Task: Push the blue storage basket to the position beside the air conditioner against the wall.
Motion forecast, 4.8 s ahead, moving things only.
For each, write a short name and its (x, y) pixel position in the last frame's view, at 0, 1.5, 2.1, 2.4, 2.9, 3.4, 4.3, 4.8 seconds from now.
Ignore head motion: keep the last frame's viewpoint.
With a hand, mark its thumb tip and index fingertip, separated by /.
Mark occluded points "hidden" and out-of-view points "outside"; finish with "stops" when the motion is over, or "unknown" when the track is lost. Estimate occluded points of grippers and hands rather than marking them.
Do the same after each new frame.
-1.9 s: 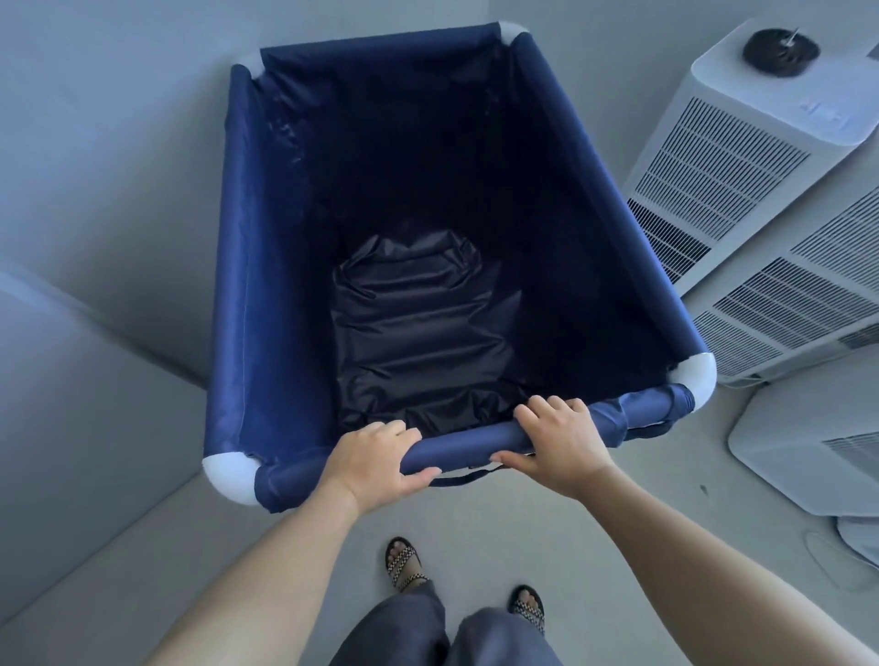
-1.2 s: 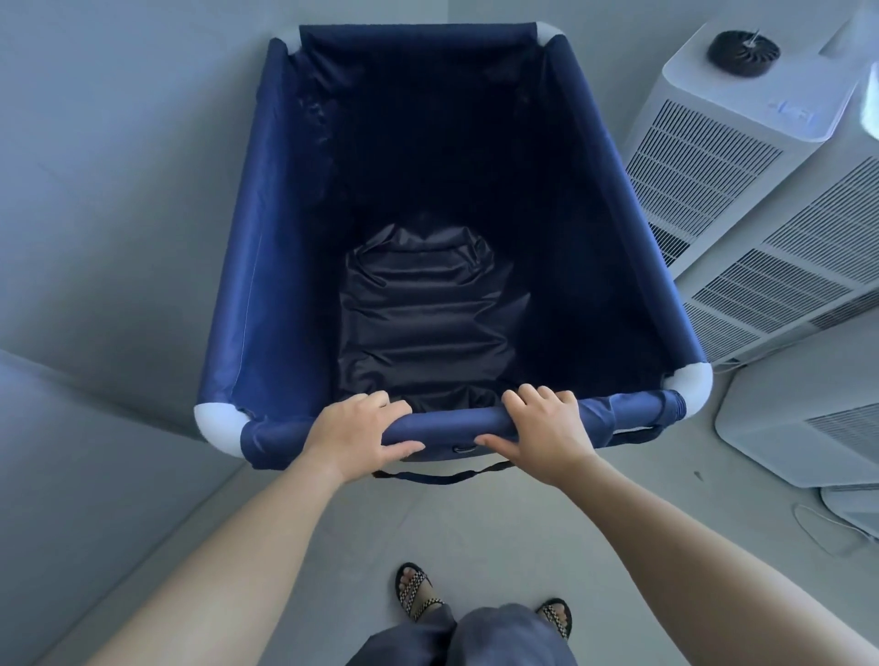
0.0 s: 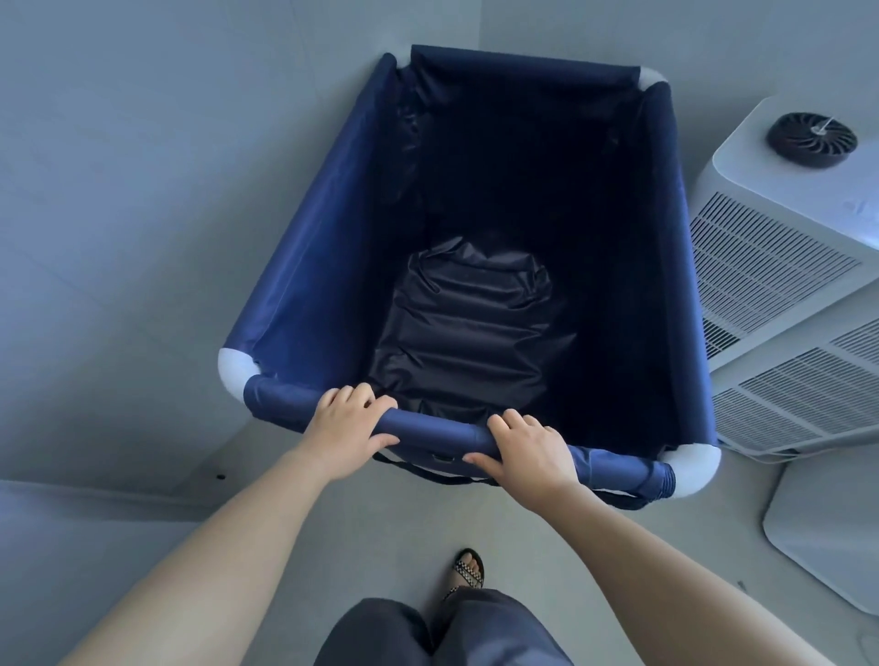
blue fabric storage basket: (492, 268) (501, 238) (469, 277) (443, 311) (411, 396) (358, 590) (394, 508) (406, 393)
left hand: (396, 431)/(391, 403) (413, 389)/(409, 356) (370, 431)/(384, 403) (342, 476)/(357, 443) (302, 581)/(313, 535) outside outside/(259, 662) (311, 590)/(314, 546)
right hand: (465, 451)/(491, 432) (505, 412)/(524, 392) (478, 465)/(510, 451) (462, 511)/(500, 496) (421, 635)/(469, 605) outside outside (434, 638)/(476, 610)

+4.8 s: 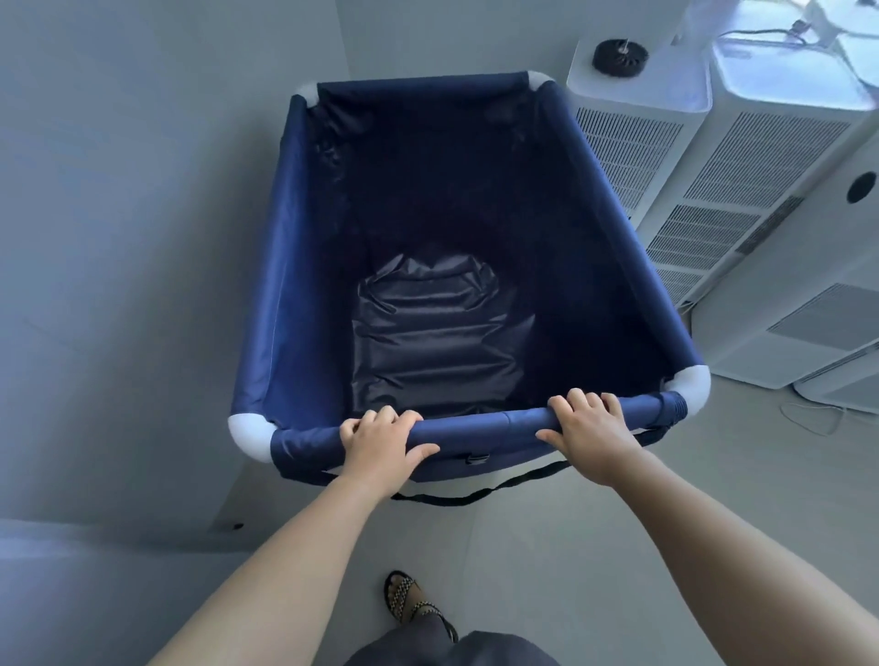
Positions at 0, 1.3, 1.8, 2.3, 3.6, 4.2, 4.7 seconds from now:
blue fabric storage basket: (446, 268) (438, 181) (415, 164) (391, 163) (407, 218) (381, 286) (384, 252)
left hand: (435, 438)/(417, 419) (412, 336)/(397, 321) (375, 308)/(365, 296) (345, 303)/(338, 291) (373, 359)/(367, 342) (312, 468)/(306, 442) (326, 416)/(317, 396)
right hand: (537, 425)/(553, 405) (454, 335)/(471, 319) (414, 309)/(434, 300) (393, 303)/(414, 295) (440, 370)/(461, 353) (432, 475)/(454, 455) (441, 422)/(459, 405)

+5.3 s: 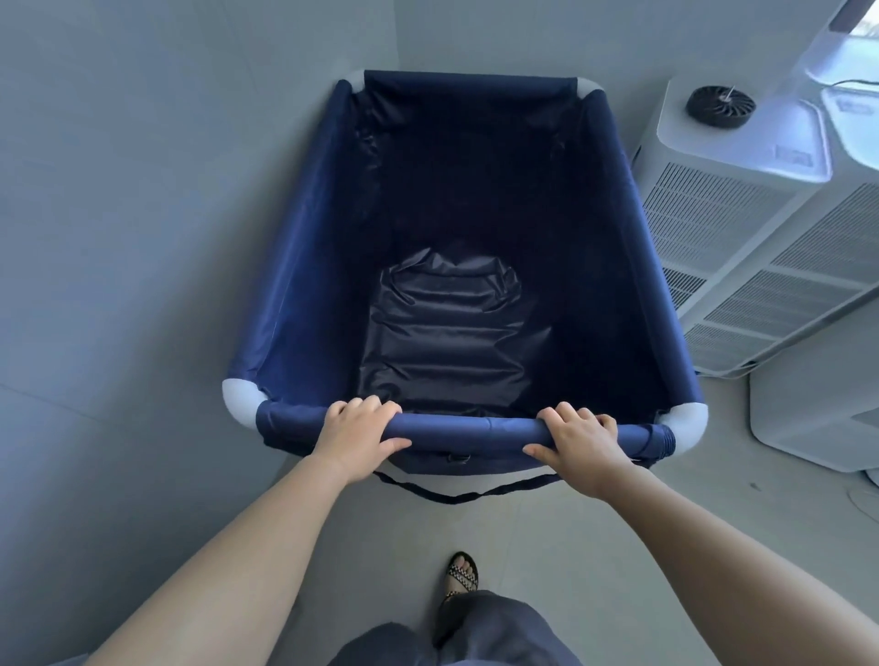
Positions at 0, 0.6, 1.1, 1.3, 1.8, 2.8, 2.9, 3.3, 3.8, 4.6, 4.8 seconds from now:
blue fabric storage basket: (467, 268) (471, 236) (456, 209) (441, 199) (437, 191) (414, 203) (413, 203) (413, 195) (429, 179) (445, 177) (437, 174)
left hand: (407, 434)/(396, 409) (405, 391)/(402, 372) (383, 351)/(382, 337) (353, 337)/(354, 323) (370, 331)/(378, 309) (322, 337)/(332, 318) (323, 337)/(328, 322) (332, 325)/(338, 309) (344, 303)/(348, 289) (339, 303)/(346, 278) (337, 288)/(345, 279)
right hand: (522, 440)/(539, 421) (511, 405)/(530, 386) (484, 372)/(504, 366) (449, 364)/(472, 359) (434, 350)/(458, 341) (385, 363)/(413, 355) (386, 361)/(412, 354) (392, 346)/(419, 343) (404, 322)/(428, 320) (406, 319)/(427, 314) (416, 301)/(429, 324)

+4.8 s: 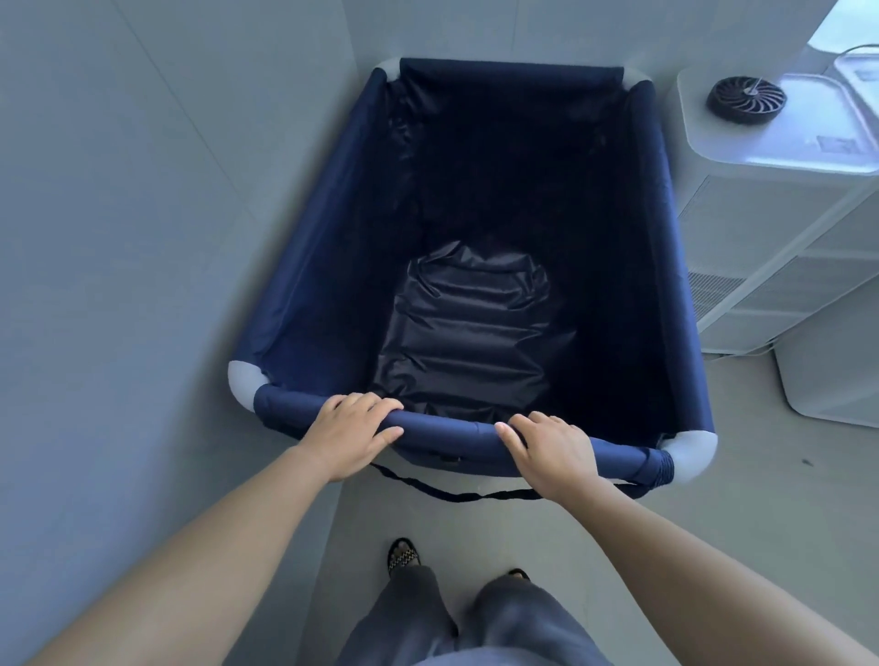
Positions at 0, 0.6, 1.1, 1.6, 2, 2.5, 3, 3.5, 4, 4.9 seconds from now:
blue fabric storage basket: (489, 261) (462, 248) (461, 246) (459, 246) (461, 242) (469, 241) (470, 247) stops
left hand: (398, 425)/(399, 404) (376, 398)/(356, 413) (381, 412)/(360, 411) (382, 414)/(356, 416) (381, 411)/(360, 416) (375, 400)/(355, 412) stops
right hand: (501, 424)/(514, 440) (494, 407)/(508, 443) stops

